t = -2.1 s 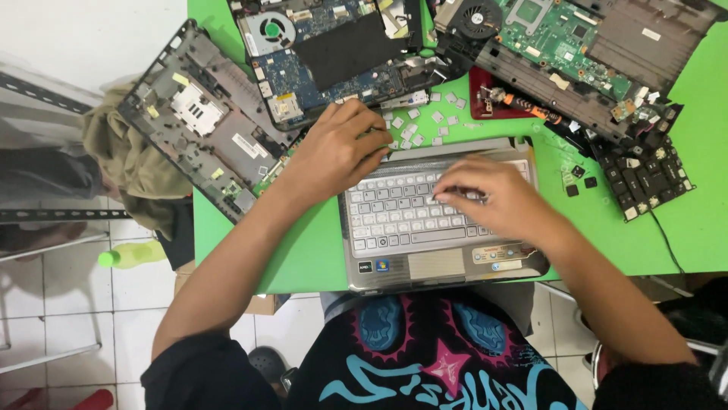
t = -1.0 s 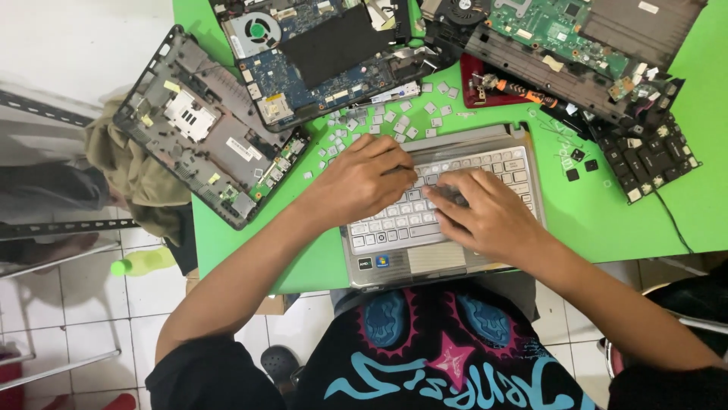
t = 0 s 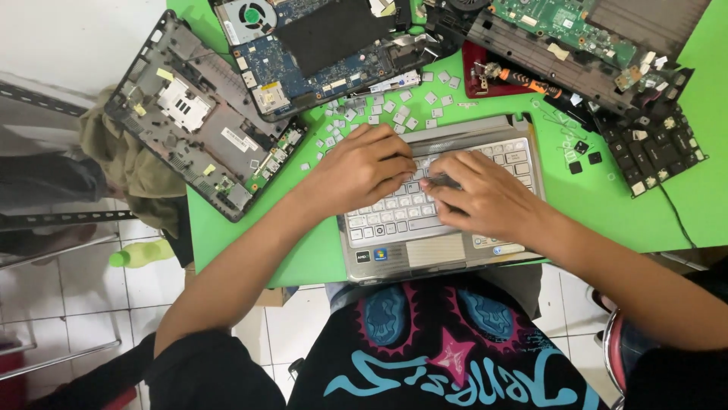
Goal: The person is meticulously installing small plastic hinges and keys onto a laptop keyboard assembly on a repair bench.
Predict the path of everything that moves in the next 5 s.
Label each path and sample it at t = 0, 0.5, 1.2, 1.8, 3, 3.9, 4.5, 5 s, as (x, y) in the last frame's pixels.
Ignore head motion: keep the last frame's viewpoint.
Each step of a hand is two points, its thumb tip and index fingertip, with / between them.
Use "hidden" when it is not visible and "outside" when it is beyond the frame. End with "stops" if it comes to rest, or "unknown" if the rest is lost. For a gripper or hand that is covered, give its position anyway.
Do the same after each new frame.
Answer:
left hand: (414, 174)/(406, 174) (424, 188)/(415, 191) (425, 185)/(413, 186) (425, 197)/(420, 198) (423, 193)/(418, 196) (428, 204)/(433, 195) (393, 135)/(394, 127) (379, 120)/(379, 114)
right hand: (438, 200)/(435, 194) (441, 197)/(435, 192) (439, 198)/(437, 191) (436, 201)/(435, 192) (437, 198)/(440, 195) (489, 137)/(480, 134) (463, 173)/(456, 150) (449, 84)/(447, 79)

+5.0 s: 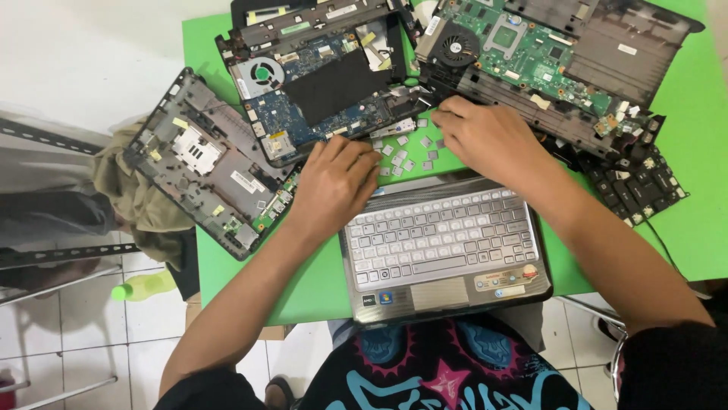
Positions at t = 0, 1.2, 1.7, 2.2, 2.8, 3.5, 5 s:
small silver keycap: (436, 118) (444, 221) (440, 228) (443, 232) (445, 227) hidden hidden
left hand: (380, 166)/(379, 160) (419, 212)/(422, 210) (434, 234)/(430, 234) (436, 242)/(432, 236) (434, 236)/(435, 229) (430, 247)/(433, 229) (449, 226)/(437, 218)
right hand: (443, 132)/(441, 127) (457, 238)/(453, 228) (452, 246)/(451, 235) (439, 251)/(455, 246) (450, 234)/(452, 233) (467, 213)/(459, 212) (456, 235)/(454, 223)

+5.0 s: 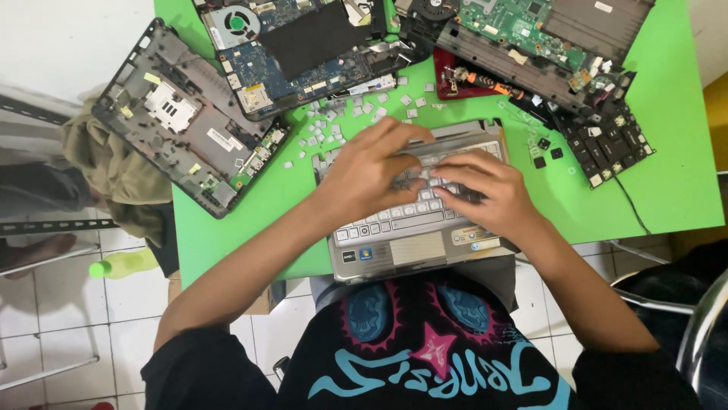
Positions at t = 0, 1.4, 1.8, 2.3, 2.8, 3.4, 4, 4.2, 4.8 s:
left hand: (426, 178)/(415, 170) (430, 184)/(426, 188) (429, 184)/(427, 186) (425, 183)/(426, 185) (428, 181)/(425, 181) (429, 198)/(428, 191) (359, 113)/(363, 112) (390, 126)/(391, 115) (392, 118)/(385, 114)
right hand: (433, 186)/(431, 174) (442, 190)/(442, 191) (433, 197)/(441, 189) (437, 191)/(444, 190) (439, 186)/(442, 187) (465, 163)/(457, 160) stops

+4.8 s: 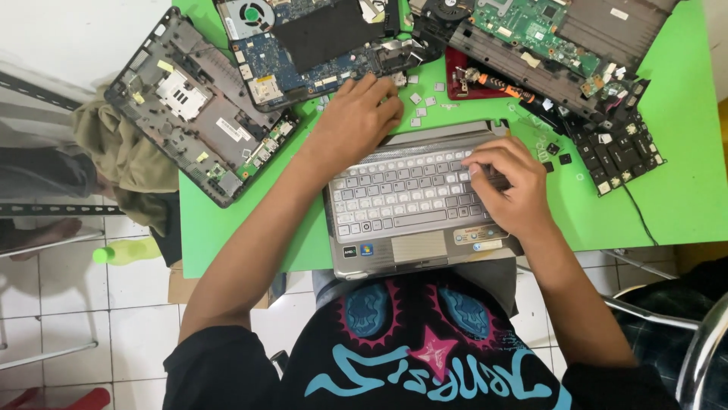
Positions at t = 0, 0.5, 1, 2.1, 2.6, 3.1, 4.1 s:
small silver keycap: hidden hidden (400, 113) (369, 105) (372, 105) (386, 108) (460, 173)
left hand: (400, 118)/(393, 113) (401, 125)/(389, 114) (402, 117)/(407, 113) (362, 93)/(376, 87) (362, 96)/(379, 98) (341, 92)/(367, 88) (438, 177)/(442, 160)
right hand: (472, 163)/(464, 165) (475, 163)/(466, 166) (473, 163)/(463, 162) (384, 131)/(387, 121) (380, 133)/(386, 124) (395, 113)/(390, 104) (466, 176)/(462, 169)

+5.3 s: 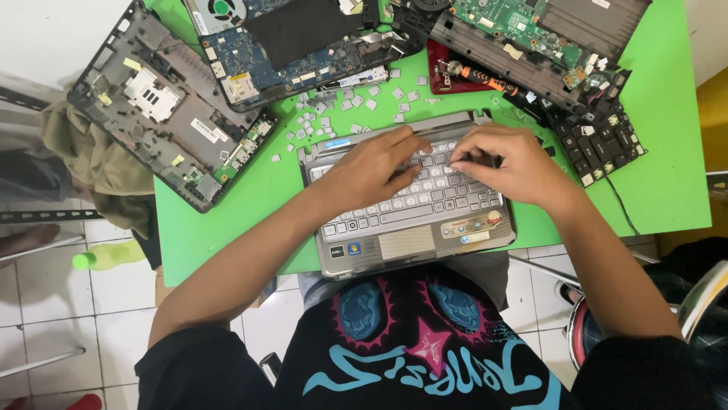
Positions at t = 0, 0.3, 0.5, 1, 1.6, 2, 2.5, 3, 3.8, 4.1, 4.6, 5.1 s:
small silver keycap: (449, 169) (444, 168) (444, 168) (444, 166) (443, 166) (443, 167) (448, 157) (430, 162) (440, 173) stops
left hand: (418, 171)/(428, 152) (419, 171)/(429, 152) (417, 171)/(429, 153) (418, 170)/(428, 151) (426, 176)/(431, 167) (427, 177)/(432, 165) (414, 166)/(442, 159) (421, 174)/(438, 133) (422, 166)/(425, 163) stops
right hand: (458, 170)/(454, 163) (451, 167)/(449, 161) (454, 172)/(450, 169) (457, 178)/(454, 173) (459, 183)/(450, 176) (457, 184)/(450, 177) (469, 164)/(459, 161) (437, 171)/(438, 155) (445, 178)/(442, 168) (447, 175)/(444, 169) (441, 177)/(440, 175) (437, 182)/(442, 182)

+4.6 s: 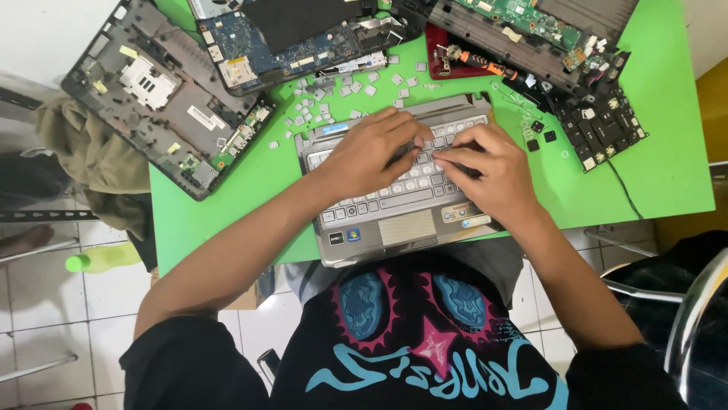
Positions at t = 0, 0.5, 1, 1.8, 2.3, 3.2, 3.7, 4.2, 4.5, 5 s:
small silver keycap: hidden hidden hidden hidden (403, 86) (395, 74) (407, 84) (427, 64) (417, 71) (437, 97)
left hand: (420, 153)/(422, 146) (413, 151)/(422, 145) (414, 151)/(424, 144) (351, 103)/(352, 97) (351, 99)/(352, 93) (351, 92)/(351, 92) (323, 77)/(321, 69) (329, 92)/(324, 69) (333, 96)/(327, 69) (339, 100)/(341, 76)
right hand: (441, 159)/(440, 158) (437, 164)/(442, 165) (434, 170)/(442, 170) (422, 67)/(417, 63) (420, 95)/(405, 98) (405, 88)/(401, 88) (414, 78)/(410, 79) (433, 64)/(430, 66) (422, 78)/(424, 74) (447, 90)/(448, 103)

